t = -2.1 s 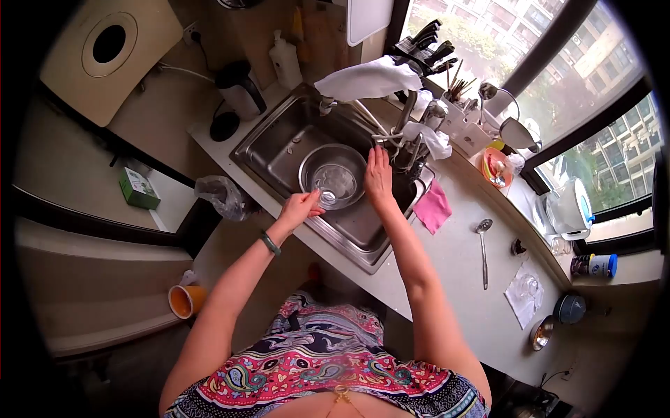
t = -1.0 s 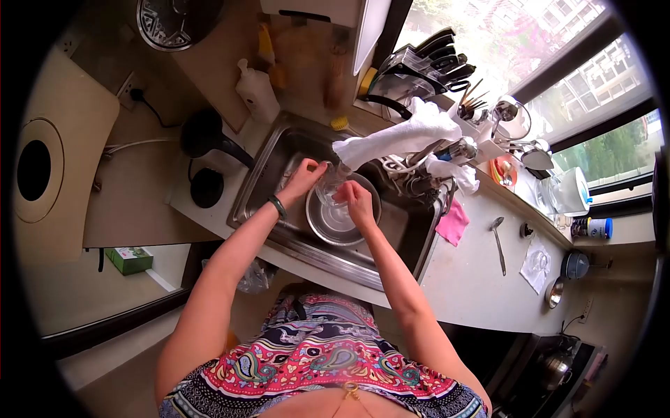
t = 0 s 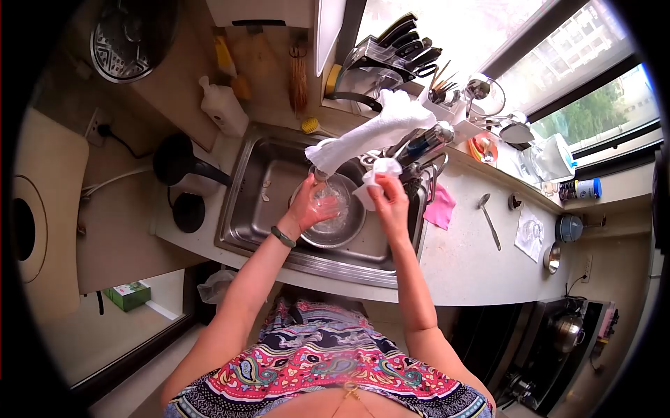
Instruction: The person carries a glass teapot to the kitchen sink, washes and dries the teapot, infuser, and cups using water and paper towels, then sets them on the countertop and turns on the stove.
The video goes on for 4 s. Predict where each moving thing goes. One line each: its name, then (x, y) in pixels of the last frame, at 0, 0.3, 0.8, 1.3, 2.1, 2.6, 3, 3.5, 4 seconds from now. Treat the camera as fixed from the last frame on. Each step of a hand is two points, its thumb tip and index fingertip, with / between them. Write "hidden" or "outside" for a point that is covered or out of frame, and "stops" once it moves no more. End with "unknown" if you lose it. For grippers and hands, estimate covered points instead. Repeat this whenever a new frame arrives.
crumpled white paper towel: (378, 180) (311, 202) (310, 199) (314, 197) (312, 199) (312, 197) (313, 197) (313, 201) (320, 202)
left hand: (310, 175)/(327, 185) (304, 175)/(325, 187) (305, 174)/(322, 184) (307, 200)/(305, 174) (305, 172)/(322, 177) (303, 172)/(317, 174) (318, 189)/(314, 176) (306, 181)/(327, 185) (310, 189)/(313, 179)
right hand: (371, 187)/(374, 185) (321, 199)/(325, 194) (319, 203)/(326, 206) (327, 184)/(320, 190) (311, 210)/(317, 207) (324, 194)/(324, 199) (326, 180)/(319, 187) (317, 212)/(316, 203) (328, 182)/(323, 192)

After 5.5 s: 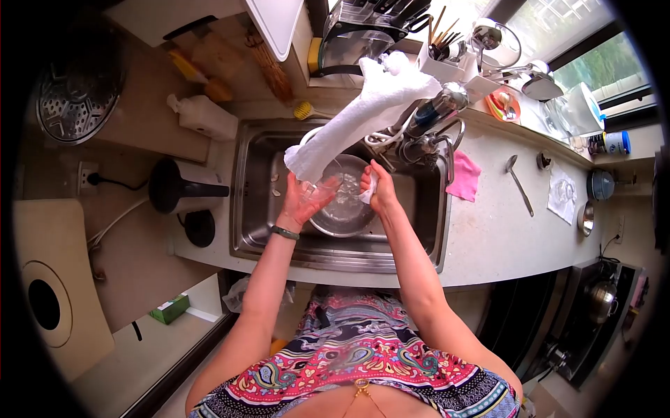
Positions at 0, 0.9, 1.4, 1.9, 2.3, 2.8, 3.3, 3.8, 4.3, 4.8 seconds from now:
small clear glass cup: (313, 191) (308, 195) (332, 219) (316, 222) (387, 256) hidden hidden hidden (375, 237) (387, 249)
crumpled white paper towel: (368, 188) (378, 194) (428, 195) (453, 214) stops
left hand: (293, 169)/(320, 168) (316, 194)/(293, 181) (341, 230)/(326, 205) (334, 228)/(304, 217) (416, 261)/(391, 260) (486, 252)/(482, 249) (509, 243)/(506, 239) (486, 236)/(481, 232) (374, 253)/(387, 227) (402, 258)/(371, 241)
right hand: (374, 159)/(371, 172) (385, 179)/(380, 187) (429, 209)/(448, 203) (434, 262)/(435, 258) (546, 268)/(546, 265) (579, 302)/(576, 304) (580, 301)/(577, 305) (580, 299)/(577, 303) (579, 278)/(577, 278) (490, 264)/(480, 254)

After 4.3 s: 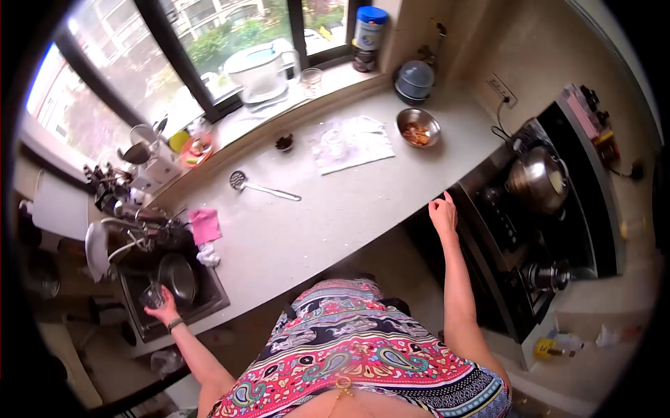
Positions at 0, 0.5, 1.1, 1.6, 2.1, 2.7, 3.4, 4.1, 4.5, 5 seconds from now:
small clear glass cup: (153, 297) (142, 298) (163, 285) (239, 222) (374, 139) stops
clear glass teapot with handle: (311, 82) (311, 82) (311, 82) (311, 82) (311, 82) (311, 82) (250, 206) (241, 244) (263, 228) (262, 227)
left hand: (144, 305)/(154, 289) (123, 298)/(131, 298) (142, 290)/(154, 281) (216, 234)/(213, 219) (263, 209)/(263, 205) (275, 203)/(275, 200) (223, 234)/(230, 228) (216, 238)/(227, 226) (237, 218)/(248, 211) (236, 218)/(247, 209)
right hand: (431, 202)/(433, 204) (166, 284)/(168, 281) (172, 287)/(182, 294) (253, 229)/(252, 240) (381, 146)/(378, 155) (327, 81)/(323, 72) (253, 207)/(252, 206) (332, 84)/(340, 72) (330, 68)/(332, 60) (331, 75)/(332, 68)

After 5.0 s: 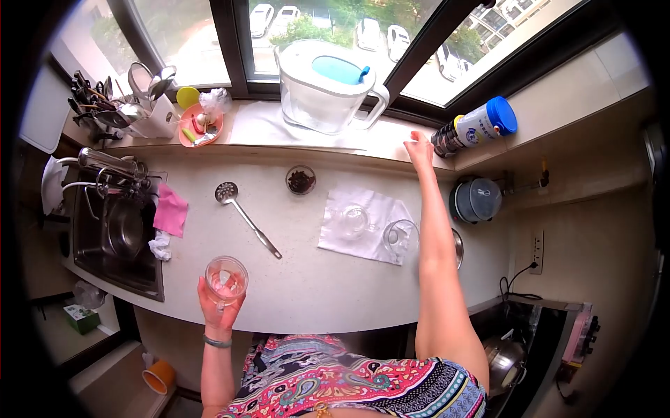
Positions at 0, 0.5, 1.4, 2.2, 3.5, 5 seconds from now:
clear glass teapot with handle: (225, 280) (176, 290) (102, 258) (93, 248) (98, 226) (97, 227)
small white tissue: hidden hidden (84, 247) (80, 254) (80, 218) (82, 220)
left hand: (199, 275)/(217, 262) (145, 299)/(159, 282) (77, 260)/(82, 254) (71, 241)/(76, 235) (79, 218)/(85, 217) (77, 219)/(83, 218)
right hand: (405, 141)/(413, 132) (276, 198)/(277, 196) (83, 253)/(87, 254) (76, 237)/(78, 242) (76, 216)/(83, 214) (80, 223)/(85, 228)

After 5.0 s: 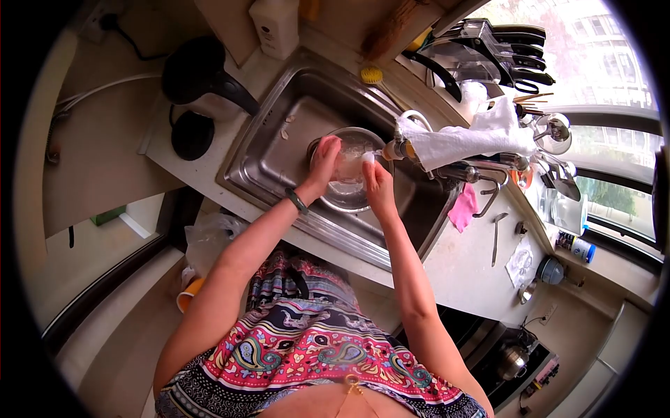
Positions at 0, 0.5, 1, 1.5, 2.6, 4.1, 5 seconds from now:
clear glass teapot with handle: (350, 165) (356, 153) (357, 164) (362, 164) hidden (365, 153) (365, 163)
small white tissue: (368, 159) (365, 165) (362, 184) (379, 166) hidden (385, 153) (387, 150)
left hand: (336, 142)/(340, 142) (343, 129)/(358, 139) (345, 139)/(366, 150) (354, 139)/(360, 138) (318, 138)/(330, 135) (357, 150)/(354, 134) (366, 161)/(360, 142)
right hand: (365, 163)/(361, 171) (361, 169)/(362, 166) (364, 190)/(362, 184) (372, 173)/(371, 168) (394, 155)/(381, 146) (386, 154)/(379, 149) (386, 153)/(381, 149)

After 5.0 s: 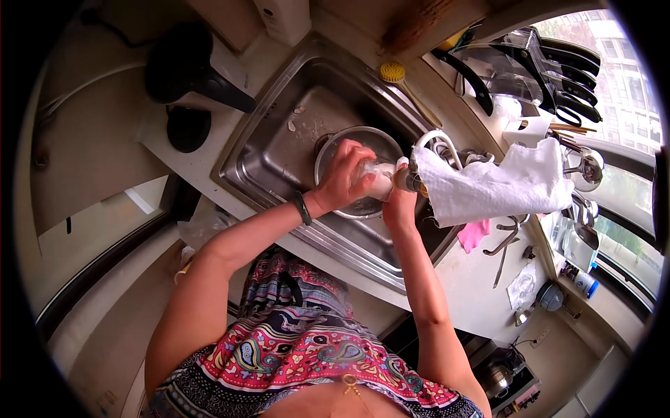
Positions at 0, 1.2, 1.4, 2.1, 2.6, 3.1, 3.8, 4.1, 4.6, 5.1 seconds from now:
clear glass teapot with handle: (375, 178) hidden hidden (372, 173) (358, 167) (381, 147) (364, 177) (381, 180) (382, 177) (366, 196)
small white tissue: (402, 164) hidden hidden hidden hidden hidden hidden hidden (438, 216) hidden
left hand: (375, 178)/(371, 155) (342, 161)/(341, 142) (299, 148)/(304, 139) (350, 164)/(355, 151) (327, 153)/(352, 160) (390, 150)/(383, 131) (351, 161)/(377, 175) (372, 167)/(380, 159) (377, 146)/(400, 159) (375, 211)/(378, 185)
right hand: (400, 167)/(395, 161) (396, 171)/(381, 161) (401, 169)/(380, 159) (403, 184)/(405, 181) (394, 158)/(383, 148) (392, 150)/(383, 140) (403, 163)/(394, 154) (402, 174)/(398, 169) (448, 201)/(442, 202) (379, 176)/(368, 167)

